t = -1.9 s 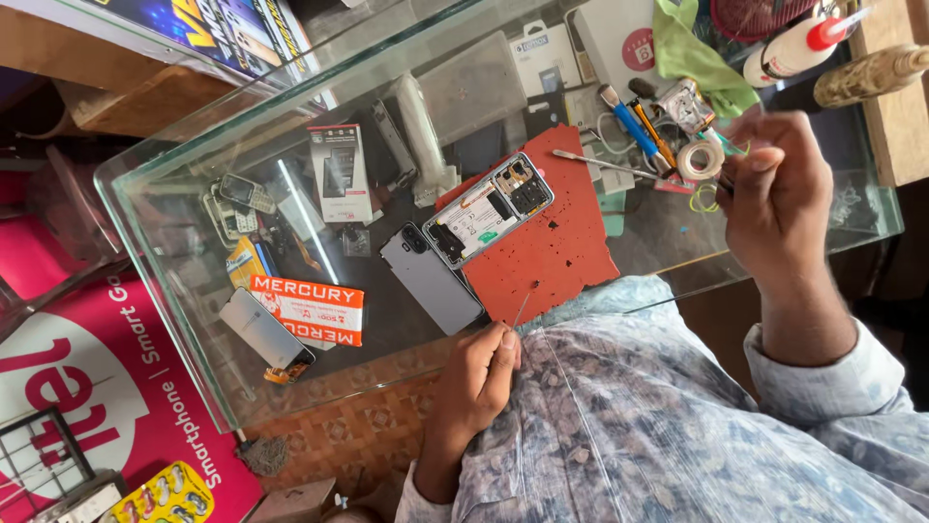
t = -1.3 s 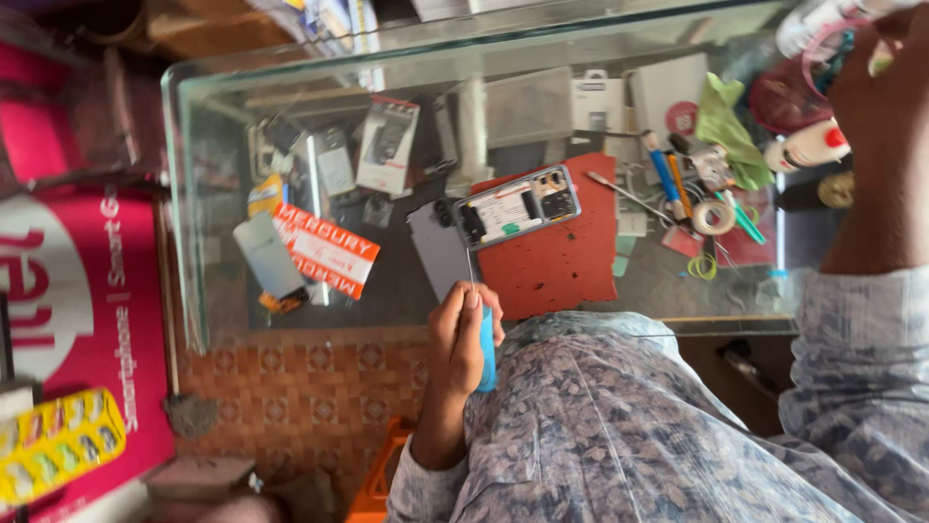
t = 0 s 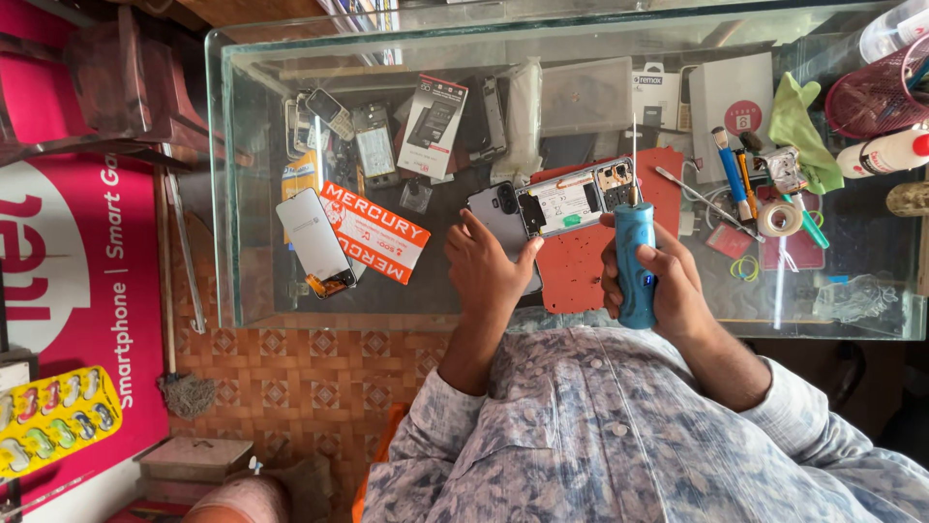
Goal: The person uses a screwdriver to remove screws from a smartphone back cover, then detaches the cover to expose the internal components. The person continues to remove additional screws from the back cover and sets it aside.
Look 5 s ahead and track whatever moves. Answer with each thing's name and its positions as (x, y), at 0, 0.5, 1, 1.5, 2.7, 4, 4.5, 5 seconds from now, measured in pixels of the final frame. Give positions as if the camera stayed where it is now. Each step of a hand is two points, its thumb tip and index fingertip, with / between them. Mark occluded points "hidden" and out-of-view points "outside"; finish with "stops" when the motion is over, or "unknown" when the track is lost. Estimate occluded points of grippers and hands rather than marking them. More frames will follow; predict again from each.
blue electric rotary screwdriver tool: (634, 259) (633, 260) (614, 272) (618, 263) (614, 297) (646, 282) (715, 222) (739, 219)
gray smartphone back cover: (502, 225) (487, 233) (467, 233) (525, 215) (464, 180) (482, 181) (574, 205) (590, 289)
left hand: (537, 240)/(460, 210) (516, 248)/(446, 219) (470, 228)/(457, 216) (542, 250)/(521, 209) (533, 242)/(553, 197) (538, 240)/(560, 217) (559, 269)/(579, 264) (552, 305)/(544, 302)
right hand: (645, 251)/(608, 223) (644, 261)/(612, 228) (610, 292)/(600, 264) (585, 281)/(593, 247) (608, 327)/(621, 274) (636, 299)/(651, 262) (697, 234)/(740, 203) (652, 261)/(650, 228)

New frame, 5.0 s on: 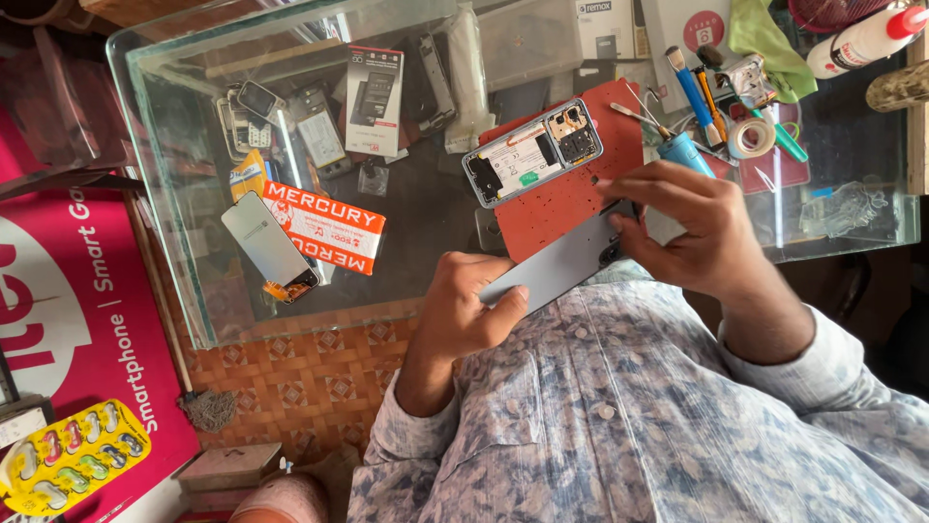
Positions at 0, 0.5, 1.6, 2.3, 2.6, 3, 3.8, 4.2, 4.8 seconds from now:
gray smartphone back cover: (559, 263) (557, 265) (562, 278) (557, 281) (560, 280) (557, 280) (559, 280) (551, 282) (550, 272)
left hand: (523, 286)/(516, 284) (536, 279)/(542, 252) (544, 295)/(548, 266) (540, 295)/(543, 267) (543, 294)/(547, 267) (540, 293)/(544, 266) (544, 293)/(547, 267) (528, 290)/(533, 263) (536, 281)/(538, 254)
right hand: (621, 222)/(612, 188) (601, 227)/(603, 222) (618, 239)/(602, 235) (621, 245)/(601, 236) (616, 241)/(600, 235) (613, 245)/(599, 234) (614, 245)/(599, 237) (632, 241)/(614, 228) (611, 208)/(614, 206)

